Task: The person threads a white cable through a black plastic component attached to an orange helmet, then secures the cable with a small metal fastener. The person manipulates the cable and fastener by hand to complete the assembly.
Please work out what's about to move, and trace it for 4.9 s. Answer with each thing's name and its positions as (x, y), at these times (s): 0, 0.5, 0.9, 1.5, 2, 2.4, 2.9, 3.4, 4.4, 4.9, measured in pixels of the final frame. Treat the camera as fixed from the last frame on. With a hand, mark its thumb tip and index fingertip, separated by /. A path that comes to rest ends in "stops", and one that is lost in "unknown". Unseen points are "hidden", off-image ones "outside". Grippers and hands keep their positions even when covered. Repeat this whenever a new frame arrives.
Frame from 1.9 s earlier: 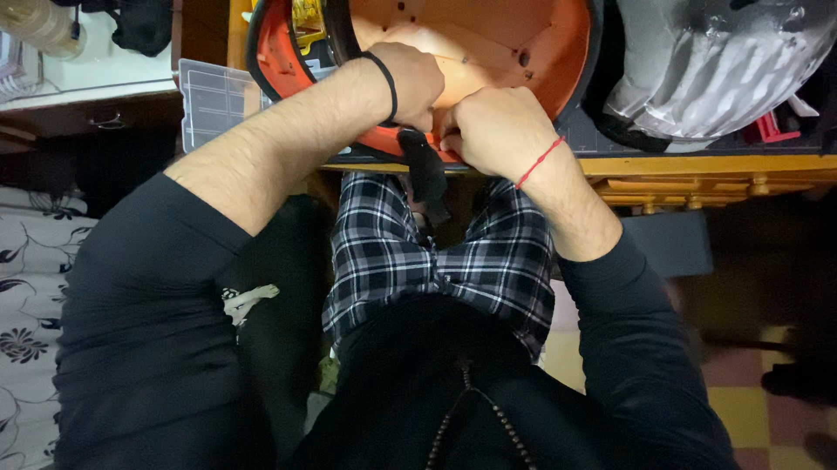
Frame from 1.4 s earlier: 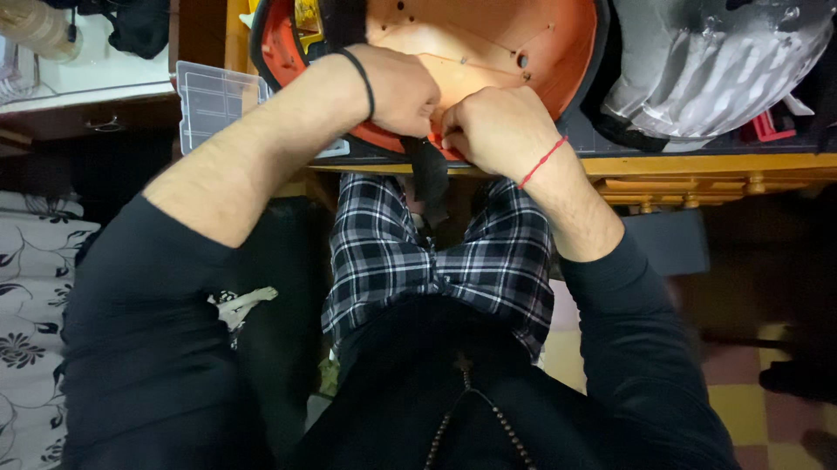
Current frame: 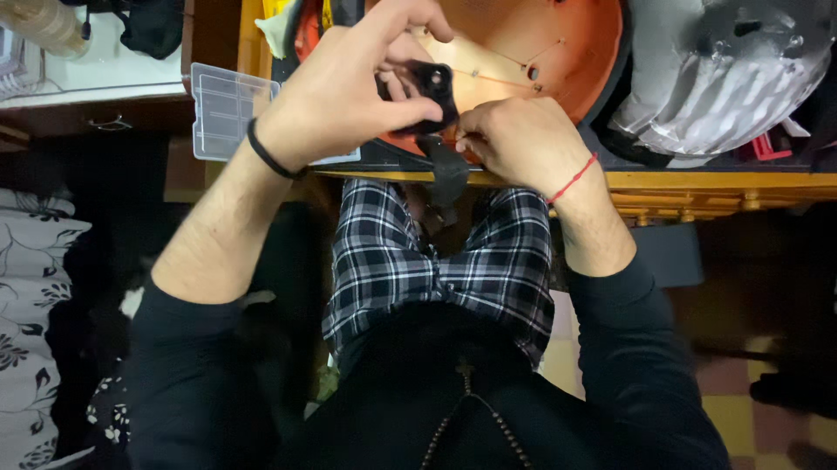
dark tinted visor: (421, 89) (401, 30) (385, 38) (348, 36) (353, 36) (352, 39) (386, 33) (382, 36) (390, 41) (427, 40)
thin cable with white sheath: (458, 128) (463, 119) (469, 111) (477, 97) stops
left hand: (435, 113)/(442, 39) (465, 117)/(455, 102) (476, 133)/(478, 117) (446, 96)/(440, 108) (445, 103)/(460, 103) (437, 97)/(472, 91) (454, 107)/(467, 102) (449, 99)/(448, 111) (454, 107)/(469, 84) (450, 109)/(452, 92)
right hand: (470, 140)/(462, 144) (481, 139)/(493, 128) (477, 139)/(495, 135) (483, 105)/(477, 99) (498, 106)/(489, 100) (500, 103)/(490, 106) (494, 107)/(484, 112) (498, 100)/(487, 90) (503, 106)/(485, 103) (501, 104)/(484, 100)

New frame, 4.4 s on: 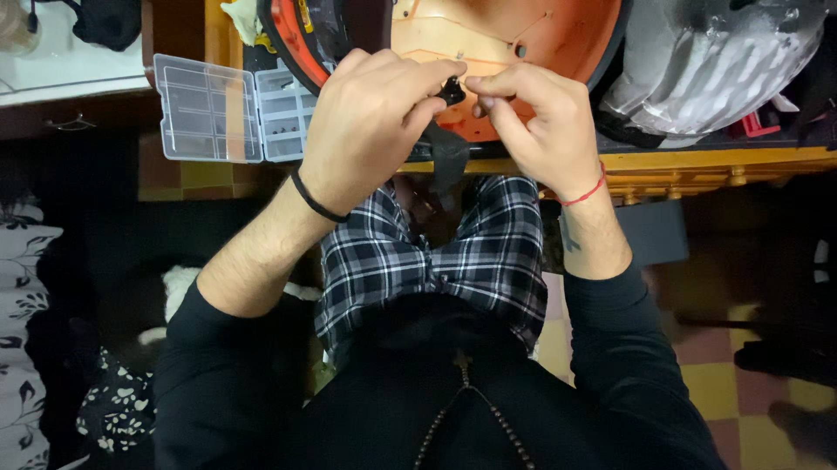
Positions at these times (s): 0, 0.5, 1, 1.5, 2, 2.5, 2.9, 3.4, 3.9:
dark tinted visor: (369, 26) (409, 24) (353, 31) (389, 29) (381, 32) (414, 31) (406, 31) (381, 32) (365, 30)
thin cable with white sheath: (466, 85) (465, 84) (464, 85) (464, 91) (465, 96) (470, 103) (469, 101) (469, 99) (469, 106)
left hand: (440, 96)/(456, 71) (436, 98)/(438, 80) (432, 95)/(437, 90) (435, 101)/(439, 92) (434, 101)/(448, 92) (443, 114)/(450, 89) (441, 112)/(448, 88) (439, 106)/(453, 84) (435, 107)/(447, 86)
right hand: (492, 93)/(473, 91) (489, 91)/(472, 88) (489, 90)/(472, 88) (488, 92)/(472, 91) (484, 100)/(469, 97) (482, 105)/(472, 97) (485, 103)/(473, 98) (478, 102)/(469, 92) (475, 109)/(473, 102)

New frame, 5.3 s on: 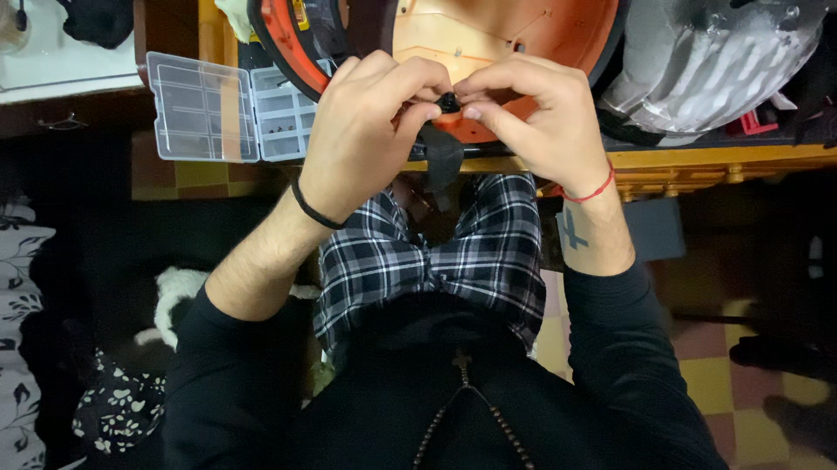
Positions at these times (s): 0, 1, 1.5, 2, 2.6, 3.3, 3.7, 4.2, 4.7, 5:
dark tinted visor: (370, 26) (364, 32) (388, 31) (381, 31) (392, 31) (387, 73) (328, 131) (367, 106) (417, 51) (431, 59)
thin cable with white sheath: (460, 104) (469, 117) (467, 116) (468, 104) (468, 105) (471, 94) (471, 101) (470, 109) stops
left hand: (431, 101)/(440, 92) (441, 119)/(450, 112) (442, 123)/(446, 107) (439, 116)/(441, 97) (436, 119)/(438, 99) (221, 121)/(184, 58) (120, 86)/(96, 48) (190, 169)/(196, 177) (393, 226)/(417, 235) (402, 219)/(424, 225)
right hand: (467, 101)/(461, 89) (472, 116)/(470, 108) (472, 111)/(469, 111) (477, 110)/(481, 104) (477, 107)/(480, 104) (483, 96)/(481, 98) (477, 99)/(468, 83) (476, 109)/(509, 37) (482, 102)/(548, 2) (485, 113)/(529, 31)

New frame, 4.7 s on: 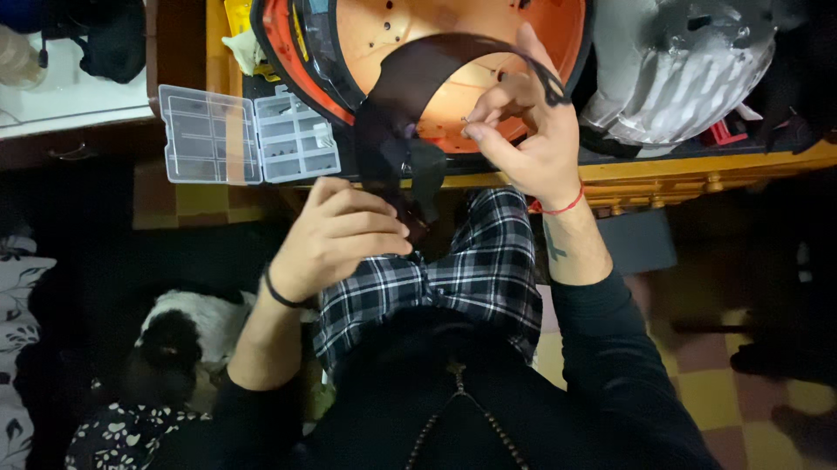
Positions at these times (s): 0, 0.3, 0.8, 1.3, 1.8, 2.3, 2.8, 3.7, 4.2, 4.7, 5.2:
dark tinted visor: (408, 76) (421, 83) (428, 99) (422, 100) (386, 87) (400, 71) (385, 49) (424, 127) (436, 103) (435, 92) (362, 56)
thin cable with white sheath: (464, 123) (464, 128) (461, 137) (460, 136) (455, 119) (444, 126) (452, 129) (449, 129) (446, 139) (450, 136) (460, 126)
left hand: (390, 236)/(413, 243) (399, 230)/(420, 235) (402, 229)/(420, 231) (397, 242)/(423, 244) (346, 204)/(354, 206) (435, 159)/(433, 124) (437, 137)/(416, 98) (347, 102)/(348, 9) (320, 104)/(331, 8) (381, 122)/(371, 56) (432, 121)/(439, 95)
right hand: (469, 120)/(522, 31) (472, 130)/(507, 56) (468, 139)/(495, 77) (467, 140)/(491, 76) (455, 117)/(511, 17) (449, 126)/(450, 124) (453, 127)/(452, 125) (456, 127)/(457, 129) (456, 133)/(451, 138) (455, 133)/(457, 135) (468, 122)/(468, 125)

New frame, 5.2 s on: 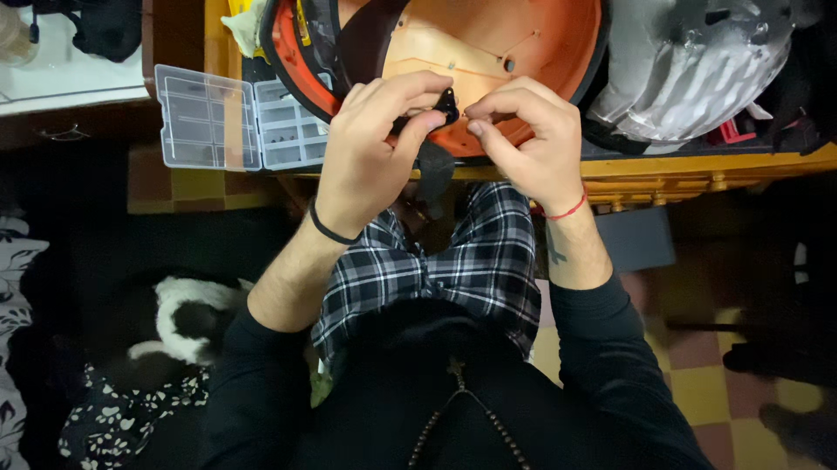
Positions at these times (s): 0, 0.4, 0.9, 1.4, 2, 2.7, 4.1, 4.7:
dark tinted visor: (366, 42) (381, 41) (394, 37) (398, 37) (401, 40) (409, 37) (412, 50) (422, 47)
left hand: (437, 113)/(446, 86) (438, 118)/(467, 104) (454, 102)/(450, 104) (446, 96)/(447, 97) (440, 102)/(456, 91) (438, 92)/(444, 101) (442, 109)/(451, 100) (427, 111)/(440, 76)
right hand: (474, 115)/(474, 117) (474, 116)/(476, 116) (459, 131)/(472, 122) (461, 123)/(469, 119) (472, 115)/(472, 113) (458, 127)/(465, 119) (460, 120)/(466, 124) (464, 116)/(462, 102)

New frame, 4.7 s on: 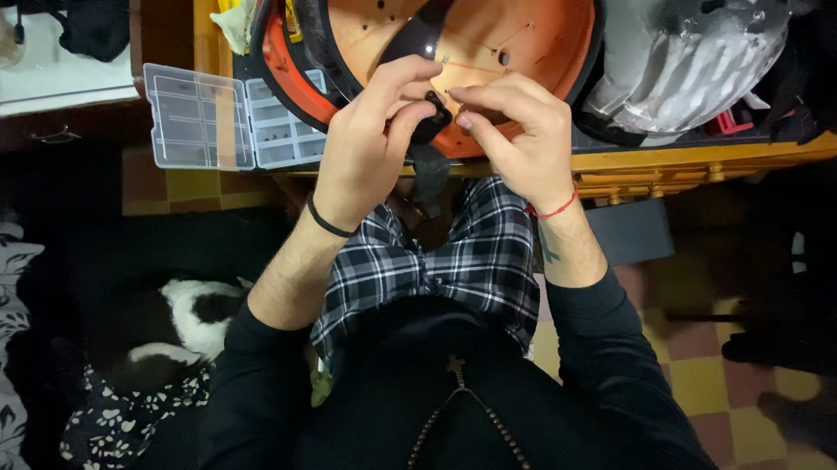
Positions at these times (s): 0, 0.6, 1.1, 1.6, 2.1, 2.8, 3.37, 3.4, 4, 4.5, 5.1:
dark tinted visor: (416, 39) (436, 50) (372, 35) (346, 38) (364, 38) (378, 38) (398, 44) (396, 42) (406, 43) (407, 42) (384, 35)
thin cable with white sheath: (454, 104) (450, 111) (445, 114) (459, 81) (556, 59) (560, 67) (569, 70) stops
left hand: (422, 105)/(435, 70) (433, 95)/(441, 100) (426, 99)/(445, 101) (438, 94)/(454, 72) (418, 104)/(453, 93) (433, 127)/(440, 89) (419, 121)/(420, 83) (418, 121)/(419, 82) (409, 107)/(411, 87) (413, 117)/(415, 91) (408, 118)/(413, 102)
right hand: (460, 110)/(457, 95) (456, 115)/(455, 110) (450, 117)/(446, 133) (463, 93)/(457, 90) (451, 143)/(449, 146) (408, 156)/(411, 146) (449, 107)/(456, 104) (450, 108)/(458, 104) (441, 120)/(436, 117) (438, 123)/(431, 118) (436, 144)/(437, 132)

